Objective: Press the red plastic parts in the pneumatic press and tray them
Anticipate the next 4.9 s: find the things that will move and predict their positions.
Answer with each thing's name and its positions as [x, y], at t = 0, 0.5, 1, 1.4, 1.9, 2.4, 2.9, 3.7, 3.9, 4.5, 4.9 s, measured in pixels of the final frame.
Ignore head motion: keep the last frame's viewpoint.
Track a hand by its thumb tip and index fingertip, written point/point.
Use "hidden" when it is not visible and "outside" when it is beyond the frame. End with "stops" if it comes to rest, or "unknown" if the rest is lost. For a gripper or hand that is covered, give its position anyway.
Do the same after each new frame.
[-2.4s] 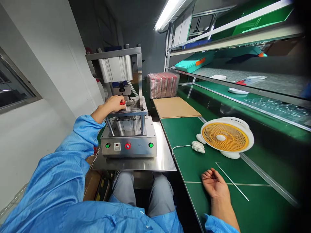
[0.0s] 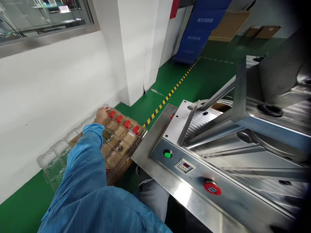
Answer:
left hand: [107, 113]/[108, 112] [106, 113]/[107, 111] [147, 135]/[152, 129] [195, 231]/[198, 227] [168, 225]/[172, 229] [170, 221]/[174, 224] [172, 225]/[175, 227] [174, 229]/[177, 231] [174, 231]/[177, 232] [176, 231]/outside [178, 232]/outside

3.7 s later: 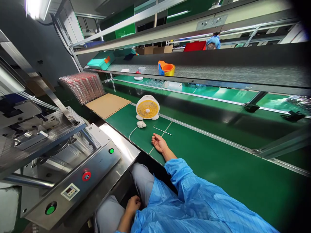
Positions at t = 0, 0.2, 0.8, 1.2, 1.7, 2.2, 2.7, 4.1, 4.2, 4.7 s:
red plastic part: hidden hidden [234, 183] [234, 183] [231, 181] [155, 150] [135, 162] [41, 153] [20, 143] [33, 137]
left hand: [139, 205]/[140, 202] [140, 205]/[140, 203] [139, 204]/[140, 202] [140, 202]/[140, 201] [142, 202]/[144, 202] [140, 200]/[140, 199] [130, 178]/[130, 170] [44, 164]/[37, 154] [24, 152]/[18, 144] [32, 143]/[29, 139]
right hand: [155, 134]/[155, 134] [155, 134]/[155, 134] [154, 135]/[155, 135] [163, 154]/[164, 154] [224, 178]/[232, 181] [158, 155]/[157, 154] [140, 167]/[137, 166] [140, 172]/[135, 169] [140, 175]/[135, 172] [141, 176]/[135, 173]

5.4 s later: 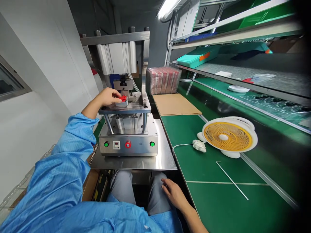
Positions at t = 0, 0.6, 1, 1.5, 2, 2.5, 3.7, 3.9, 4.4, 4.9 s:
left hand: [123, 102]/[121, 98] [123, 103]/[121, 96] [122, 103]/[124, 98] [123, 102]/[125, 98] [117, 100]/[114, 89] [106, 143]/[99, 139] [102, 151]/[104, 149] [100, 150]/[103, 150] stops
right hand: [163, 185]/[160, 181] [163, 186]/[161, 184] [167, 191]/[165, 188] [166, 191]/[164, 188] [163, 183]/[162, 180] [159, 148]/[162, 144] [194, 166]/[193, 166] stops

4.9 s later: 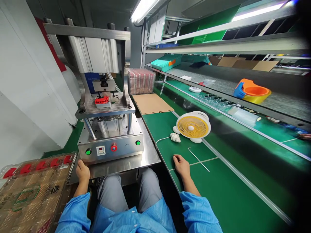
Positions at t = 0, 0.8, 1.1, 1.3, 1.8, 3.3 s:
left hand: [79, 161]/[84, 161] [80, 161]/[85, 161] [80, 161]/[85, 162] [79, 161]/[85, 162] [80, 161]/[86, 162] [107, 105]/[106, 100]

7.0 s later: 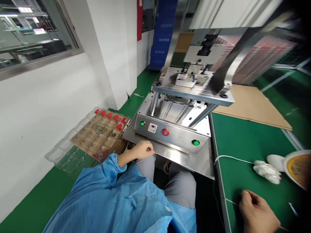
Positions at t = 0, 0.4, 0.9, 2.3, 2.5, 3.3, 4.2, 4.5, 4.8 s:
left hand: [153, 151]/[151, 153] [167, 183]/[166, 183] [162, 184]/[160, 184] unknown

